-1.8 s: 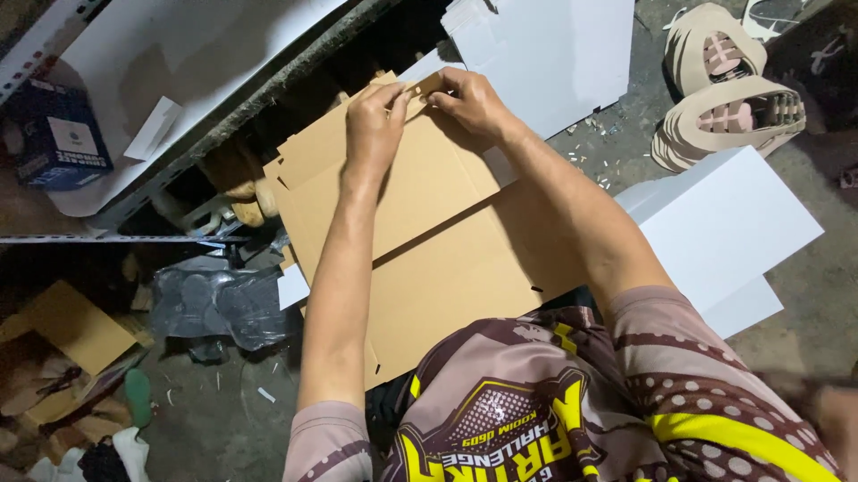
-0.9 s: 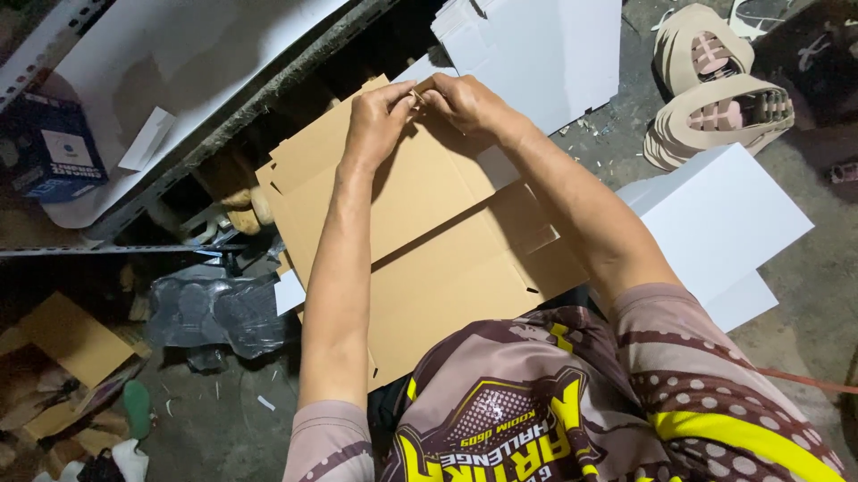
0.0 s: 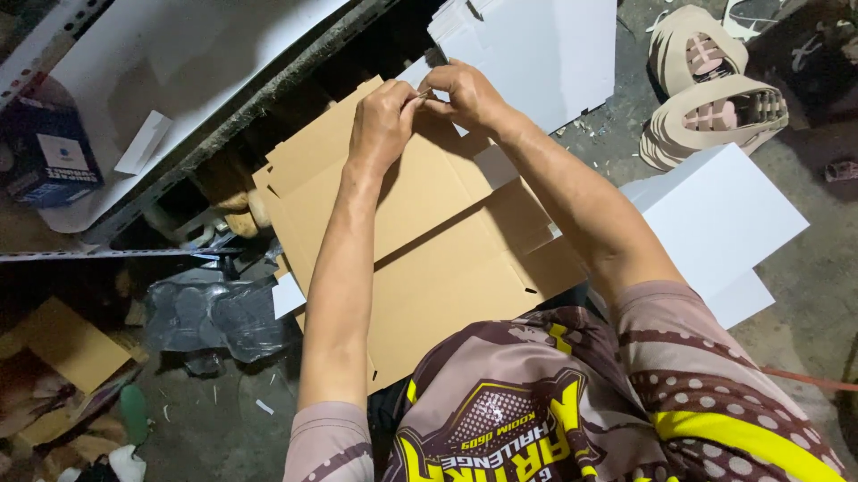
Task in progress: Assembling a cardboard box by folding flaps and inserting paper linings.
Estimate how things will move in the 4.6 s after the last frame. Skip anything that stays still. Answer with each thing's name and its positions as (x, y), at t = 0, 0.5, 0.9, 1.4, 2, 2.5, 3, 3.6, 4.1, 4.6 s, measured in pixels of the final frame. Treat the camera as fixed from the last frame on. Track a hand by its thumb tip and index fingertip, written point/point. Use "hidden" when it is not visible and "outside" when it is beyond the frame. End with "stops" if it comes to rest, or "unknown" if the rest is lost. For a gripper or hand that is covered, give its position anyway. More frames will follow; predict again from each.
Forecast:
brown cardboard box blank with white outer side: (418, 228) (420, 230) (408, 230) (415, 219) (412, 227) (411, 230) (400, 241) (394, 237) stops
left hand: (420, 101)/(412, 104) (421, 106)/(417, 98) (222, 162)/(217, 163) (285, 189)/(285, 178) (289, 185)/(291, 180) (275, 171)/(282, 166) (262, 207)/(288, 201) (240, 210)/(273, 202) stops
right hand: (413, 105)/(420, 101) (422, 106)/(426, 105) (425, 96)/(424, 96) (423, 87)/(417, 36) (353, 297)/(332, 256) (356, 293)/(333, 255) (354, 289)/(334, 255) (296, 206)/(277, 191) (293, 200)/(279, 198) (300, 199)/(286, 205)

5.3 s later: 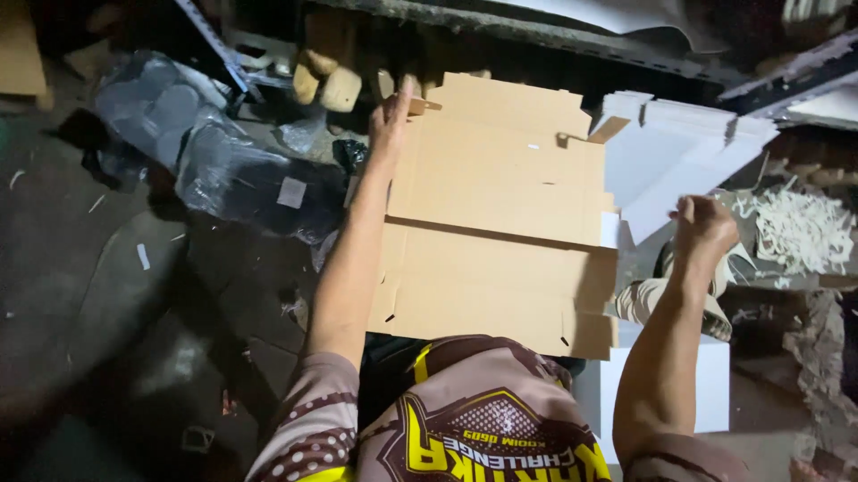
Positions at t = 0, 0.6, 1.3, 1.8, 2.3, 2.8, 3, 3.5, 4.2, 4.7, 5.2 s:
left hand: (406, 104)/(411, 78) (410, 81)/(408, 83) (411, 82)/(426, 102) (408, 82)/(422, 100) (408, 82)/(423, 100) (407, 82)/(422, 101) (407, 83)/(422, 101) (405, 81)/(421, 100) (407, 79)/(424, 95) (403, 80)/(413, 94) (405, 88)/(406, 87)
right hand: (686, 196)/(678, 194) (550, 185)/(555, 152) (573, 191)/(585, 167) (590, 182)/(598, 199) (582, 165)/(586, 175) (533, 146)/(538, 151) (537, 145)/(541, 154) (700, 182)/(685, 192) (439, 98)/(437, 87) (432, 116)/(418, 112) (424, 102)/(424, 89)

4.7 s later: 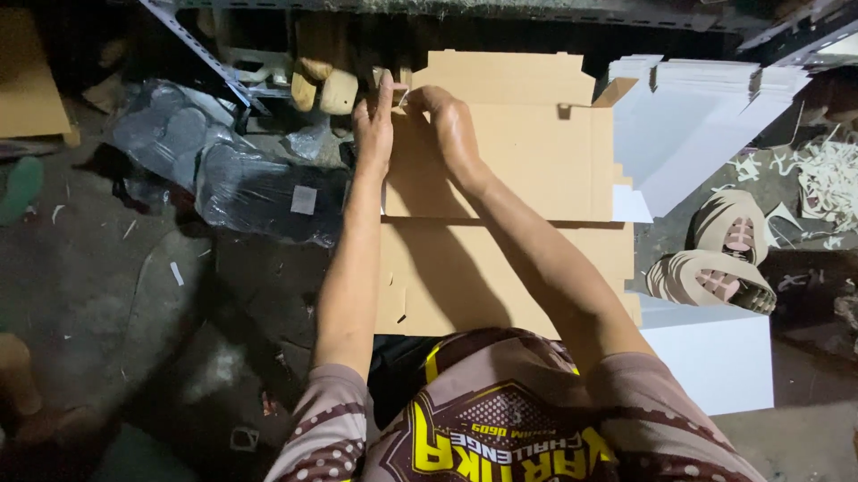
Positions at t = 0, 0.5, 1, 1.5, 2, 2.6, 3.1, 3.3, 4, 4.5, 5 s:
brown cardboard box blank with white outer side: (499, 206) (502, 208) (498, 205) (503, 192) (499, 177) (482, 203) (491, 207) (491, 192) (493, 208) (494, 205) (501, 191)
left hand: (388, 80)/(402, 92) (391, 88)/(396, 85) (394, 125)/(384, 100) (402, 129)/(403, 127) (396, 100)/(398, 103) (389, 108)/(365, 101) (583, 150)/(587, 143) (598, 158)/(612, 150) (603, 151)/(595, 148) stops
right hand: (422, 112)/(407, 110) (413, 99)/(412, 86) (618, 127)/(624, 119) (622, 135)/(641, 112) (614, 186)/(617, 154) (599, 163)/(602, 130) (598, 161)/(595, 134) (597, 157)/(609, 110) (639, 181)/(658, 130) (564, 357)/(550, 324) (576, 269)/(583, 268)

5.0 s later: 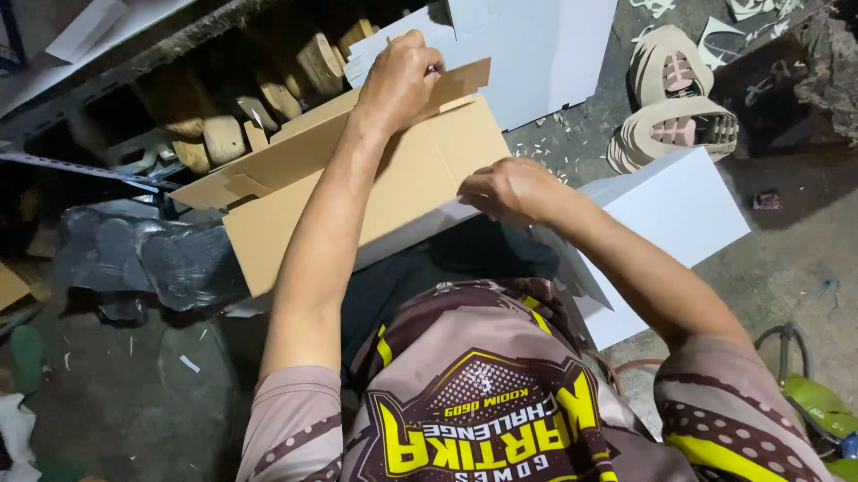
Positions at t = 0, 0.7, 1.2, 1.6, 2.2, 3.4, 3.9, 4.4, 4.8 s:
brown cardboard box blank with white outer side: (362, 161) (369, 171) (366, 172) (363, 171) (358, 172) (337, 178) stops
left hand: (437, 70)/(438, 71) (417, 87)/(445, 72) (398, 91)/(387, 93) (378, 103)/(364, 106) (391, 103)/(376, 107) (433, 108)/(410, 133) (434, 110)/(408, 136) (434, 111)/(416, 138) (434, 111)/(420, 136)
right hand: (466, 199)/(475, 193) (469, 155)/(468, 136) (447, 80)/(456, 82) (458, 85)/(471, 97) (429, 124)/(433, 144) (458, 198)/(462, 192) (510, 178)/(521, 186) (491, 167)/(485, 169) (488, 211)/(477, 164)

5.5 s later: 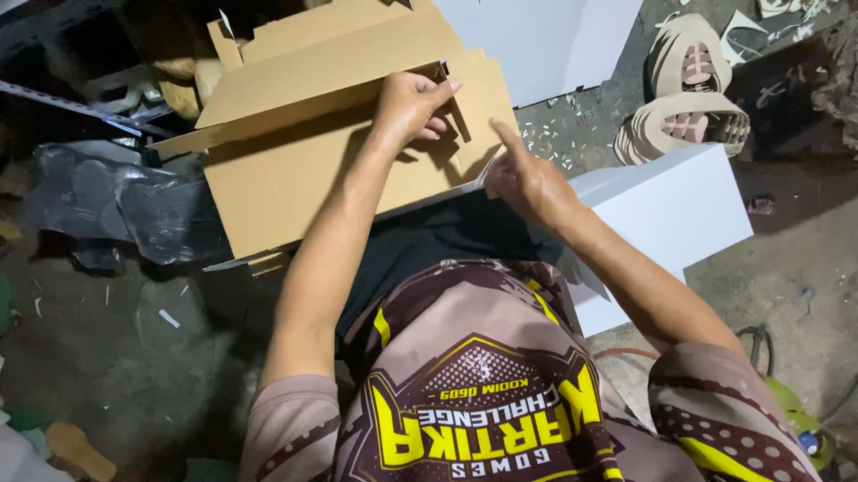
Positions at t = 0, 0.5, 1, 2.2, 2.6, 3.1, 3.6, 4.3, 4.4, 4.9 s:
left hand: (459, 85)/(437, 107) (455, 76)/(431, 102) (457, 75)/(432, 105) (460, 83)/(465, 73) (439, 105)/(445, 104) (432, 67)/(445, 70) (433, 67)/(456, 74) (449, 100)/(493, 94) (453, 108)/(498, 94) (471, 125)/(500, 107)
right hand: (500, 182)/(494, 128) (494, 191)/(513, 177) (484, 197)/(485, 184) (464, 143)/(489, 167) (470, 142)/(489, 163) (473, 142)/(496, 163) (471, 140)/(495, 160) (488, 141)/(509, 167) (485, 144)/(496, 167) (488, 151)/(501, 159)

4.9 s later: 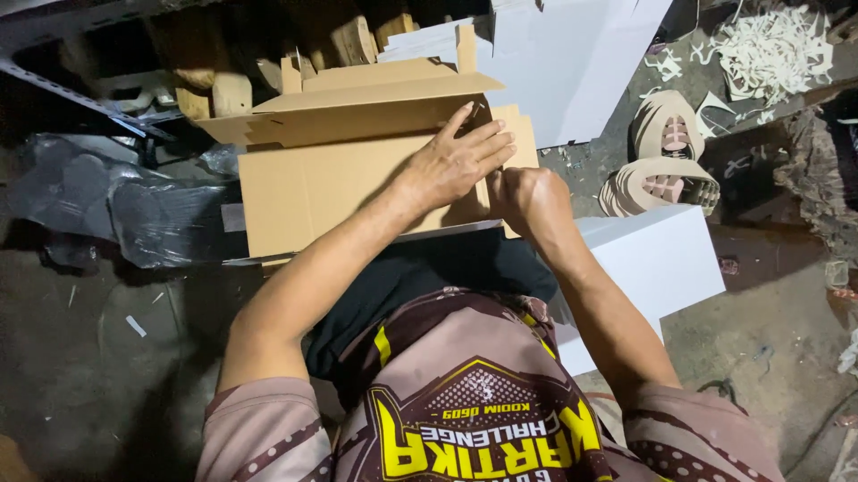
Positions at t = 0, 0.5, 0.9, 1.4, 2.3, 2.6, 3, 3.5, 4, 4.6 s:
brown cardboard box blank with white outer side: (382, 153) (390, 155) (395, 160) (392, 158) (391, 168) (394, 172) (392, 170) (394, 169) (400, 164) (403, 163)
left hand: (484, 162)/(511, 149) (421, 237)/(432, 204) (365, 265)/(373, 264) (354, 263)/(352, 252) (339, 298)/(330, 274) (347, 287)/(353, 268) (339, 272)/(353, 255) (334, 271)/(340, 251) (264, 166)/(231, 135) (289, 154)/(260, 176)
right hand: (496, 187)/(507, 196) (518, 168)/(523, 171) (529, 156)/(539, 171) (394, 270)/(367, 242) (375, 262)/(386, 268) (384, 274)/(400, 278) (381, 274)/(383, 272) (355, 276)/(329, 252) (357, 267)/(327, 241) (357, 267)/(328, 241)

